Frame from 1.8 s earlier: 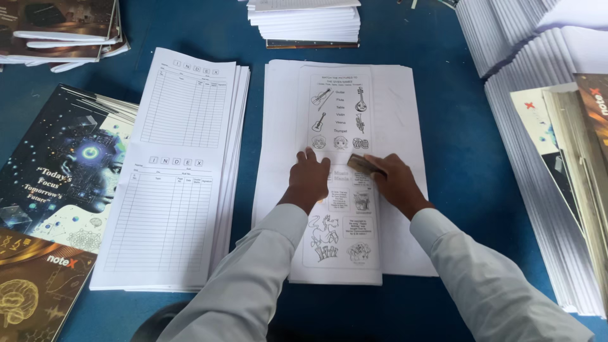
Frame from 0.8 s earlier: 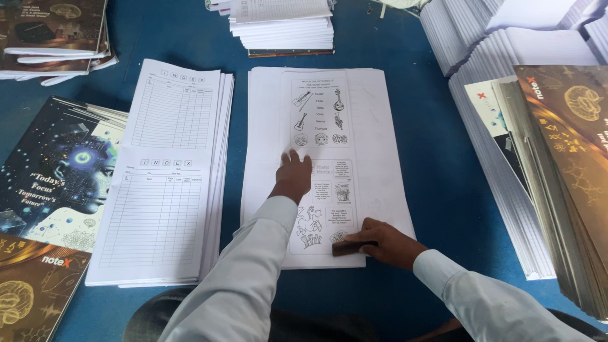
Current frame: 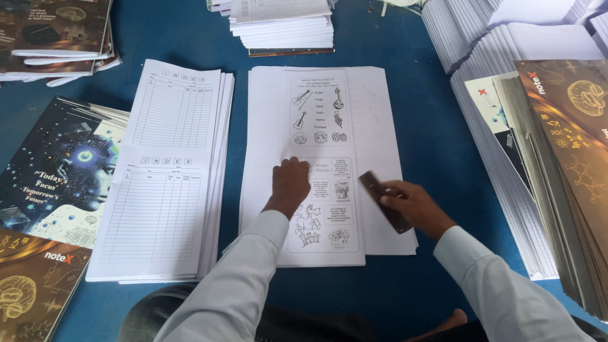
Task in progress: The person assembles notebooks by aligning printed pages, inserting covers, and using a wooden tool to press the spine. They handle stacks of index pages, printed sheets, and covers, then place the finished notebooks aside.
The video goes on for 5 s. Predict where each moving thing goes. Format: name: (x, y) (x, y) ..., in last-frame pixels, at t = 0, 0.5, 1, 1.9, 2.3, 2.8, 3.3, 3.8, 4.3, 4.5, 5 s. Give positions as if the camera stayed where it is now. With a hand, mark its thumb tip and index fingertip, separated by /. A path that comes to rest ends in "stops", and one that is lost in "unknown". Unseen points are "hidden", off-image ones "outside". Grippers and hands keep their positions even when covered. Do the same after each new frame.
brown wooden creasing tool: (385, 201) (429, 191) (428, 172) (413, 192) stops
bundle of printed notebook sheets: (320, 167) (322, 165) (311, 165) (212, 129) (164, 156) (160, 166) (153, 166) stops
bundle of printed notebook sheets: (375, 152) (375, 152) (375, 152) (375, 152) (375, 152) (375, 152) (315, 159) (318, 157) (318, 153) (319, 156) (326, 160)
left hand: (301, 178)/(303, 172) (359, 189)/(339, 170) (357, 179)/(351, 172) (194, 123)/(199, 106) (138, 154)/(141, 138) (116, 173)/(114, 157) (244, 188)/(240, 194) (250, 187)/(237, 180) (245, 180)/(245, 187) (247, 182)/(247, 188) (254, 188)/(253, 193)
right hand: (385, 198)/(382, 186) (427, 190)/(433, 181) (425, 182)/(431, 167) (387, 195)/(384, 178) (389, 198)/(394, 180) (388, 198)/(406, 190) (386, 198)/(401, 189) (390, 195)/(394, 192) (397, 193)/(400, 194) (391, 194)/(394, 194) (409, 186)/(410, 191)

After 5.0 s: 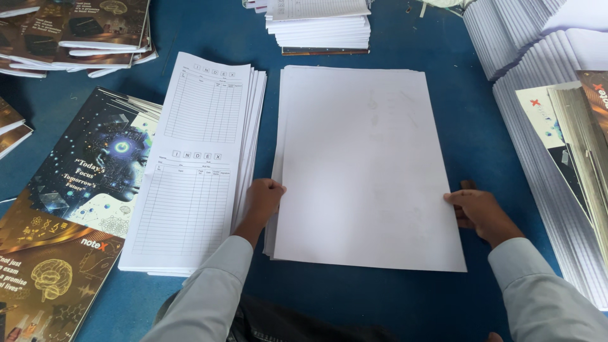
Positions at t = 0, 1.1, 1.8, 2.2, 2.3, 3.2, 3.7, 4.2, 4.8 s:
bundle of printed notebook sheets: (362, 163) (355, 172) (352, 167) (345, 166) (345, 167) (346, 167) (341, 168) stops
left hand: (284, 187)/(283, 192) (299, 197)/(296, 201) (316, 174)/(312, 190) (312, 181)/(310, 186) (310, 182)/(308, 187) (301, 185)/(294, 179) (297, 182)/(296, 176) (297, 181)/(297, 174) (301, 174)/(296, 176)
right hand: (446, 195)/(445, 200) (392, 189)/(396, 193) (332, 193)/(335, 197) (316, 196)/(323, 199) (322, 190)/(326, 188) (364, 166)/(375, 148) (358, 167)/(370, 147) (353, 169)/(365, 149) (352, 168)/(364, 149)

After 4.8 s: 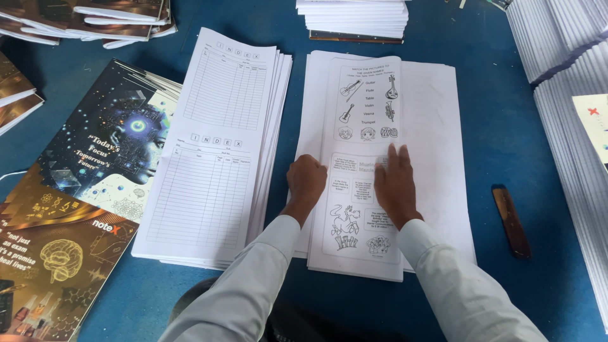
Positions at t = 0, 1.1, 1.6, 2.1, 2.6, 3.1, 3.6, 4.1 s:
brown wooden creasing tool: (511, 221) (511, 221) (511, 221) (511, 221) (511, 221) (511, 221) (511, 221) (501, 204)
left hand: (324, 168)/(319, 170) (316, 159)/(314, 162) (316, 164)/(313, 164) (315, 163)/(314, 166) (317, 162)/(316, 163) (317, 163)/(315, 163) (326, 164)/(331, 157) (339, 174)/(339, 151)
right hand: (379, 166)/(394, 147) (378, 169)/(388, 148) (385, 167)/(392, 148) (383, 168)/(392, 146) (382, 167)/(392, 145) (379, 171)/(389, 148) (422, 167)/(424, 152) (490, 206)/(510, 202)

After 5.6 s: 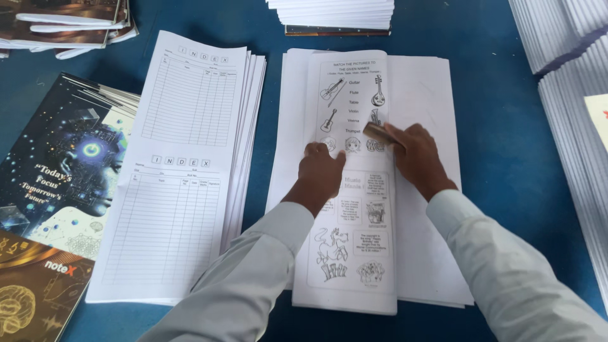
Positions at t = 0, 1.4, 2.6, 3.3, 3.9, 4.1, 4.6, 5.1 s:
brown wooden creasing tool: (384, 135) (383, 81) (412, 226) (428, 334) (487, 298) (527, 264) (561, 240) (546, 263)
left hand: (328, 183)/(341, 151) (331, 175)/(344, 151) (328, 173)/(335, 150) (323, 177)/(320, 173) (336, 189)/(335, 186) (369, 205)/(356, 187) (405, 211)/(384, 171) (375, 177)/(376, 168)
right hand: (394, 145)/(386, 126) (391, 100)/(386, 81) (400, 216)/(389, 196) (405, 293)/(383, 272) (437, 255)/(430, 236) (468, 226)/(467, 210) (510, 222)/(518, 212) (476, 215)/(480, 200)

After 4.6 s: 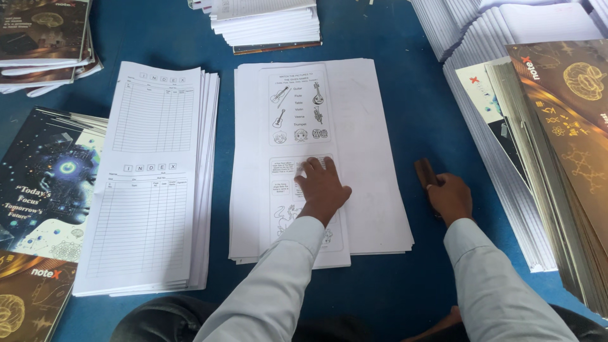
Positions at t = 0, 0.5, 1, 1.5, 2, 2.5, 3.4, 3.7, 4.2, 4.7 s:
brown wooden creasing tool: (429, 182) (404, 192) stops
bundle of printed notebook sheets: (302, 163) (291, 163) (232, 151) (141, 165) (135, 176) (128, 176) stops
bundle of printed notebook sheets: (366, 156) (366, 156) (366, 156) (366, 156) (366, 156) (295, 160) (295, 162) (296, 162) (293, 156) (298, 153)
left hand: (344, 190)/(324, 159) (316, 164)/(317, 157) (229, 141)/(236, 126) (116, 158)/(123, 143) (83, 186)/(86, 173) (216, 180)/(222, 176) (236, 183)/(235, 186) (239, 183)/(237, 187) (244, 189)/(239, 182) (245, 192)/(243, 187)
right hand: (430, 187)/(437, 179) (398, 184)/(402, 171) (377, 194)/(380, 176) (377, 196)/(390, 177) (374, 197)/(396, 184) (375, 197)/(395, 189) (380, 189)/(394, 185) (382, 192)/(396, 186) (389, 181)/(406, 185) (391, 184)/(401, 192)

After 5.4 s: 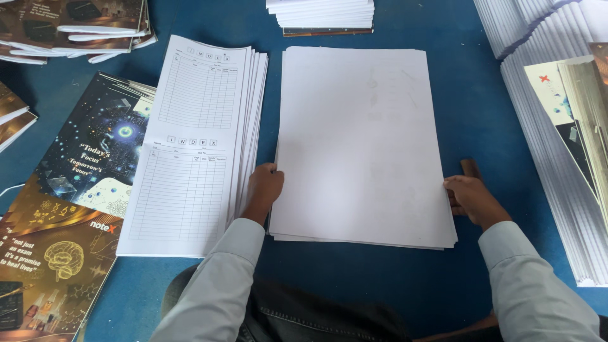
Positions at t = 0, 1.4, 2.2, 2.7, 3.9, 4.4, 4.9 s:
left hand: (279, 173)/(273, 166) (281, 178)/(275, 179) (283, 182)/(279, 186) (287, 188)/(277, 186) (287, 159)/(273, 147) (284, 129)/(276, 120) (282, 123)/(276, 119)
right hand: (446, 180)/(442, 183) (440, 180)/(440, 178) (439, 180)/(443, 179) (438, 179)/(444, 177) (429, 155)/(434, 157) (423, 118)/(438, 115) (419, 114)/(431, 105)

